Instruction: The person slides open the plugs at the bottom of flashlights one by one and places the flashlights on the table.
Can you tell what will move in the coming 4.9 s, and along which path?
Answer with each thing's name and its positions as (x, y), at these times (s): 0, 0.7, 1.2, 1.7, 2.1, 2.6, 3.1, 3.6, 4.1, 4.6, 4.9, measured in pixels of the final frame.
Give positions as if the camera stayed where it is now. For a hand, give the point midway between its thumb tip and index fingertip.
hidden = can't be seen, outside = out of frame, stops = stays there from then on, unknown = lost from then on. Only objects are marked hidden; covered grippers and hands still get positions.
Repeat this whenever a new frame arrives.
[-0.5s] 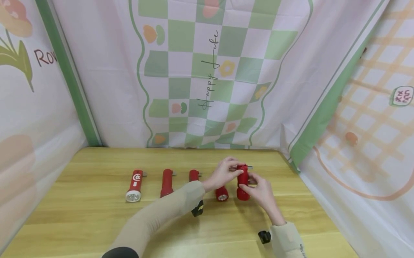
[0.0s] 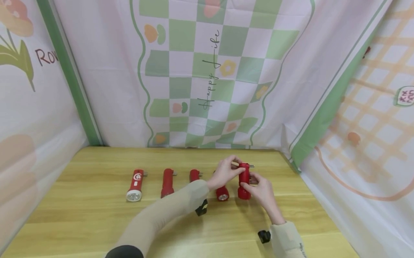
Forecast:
left hand: (252, 166) (251, 165) (251, 168) (250, 170) (248, 171) (248, 172) (249, 173) (250, 175) (248, 175) (248, 178) (248, 179)

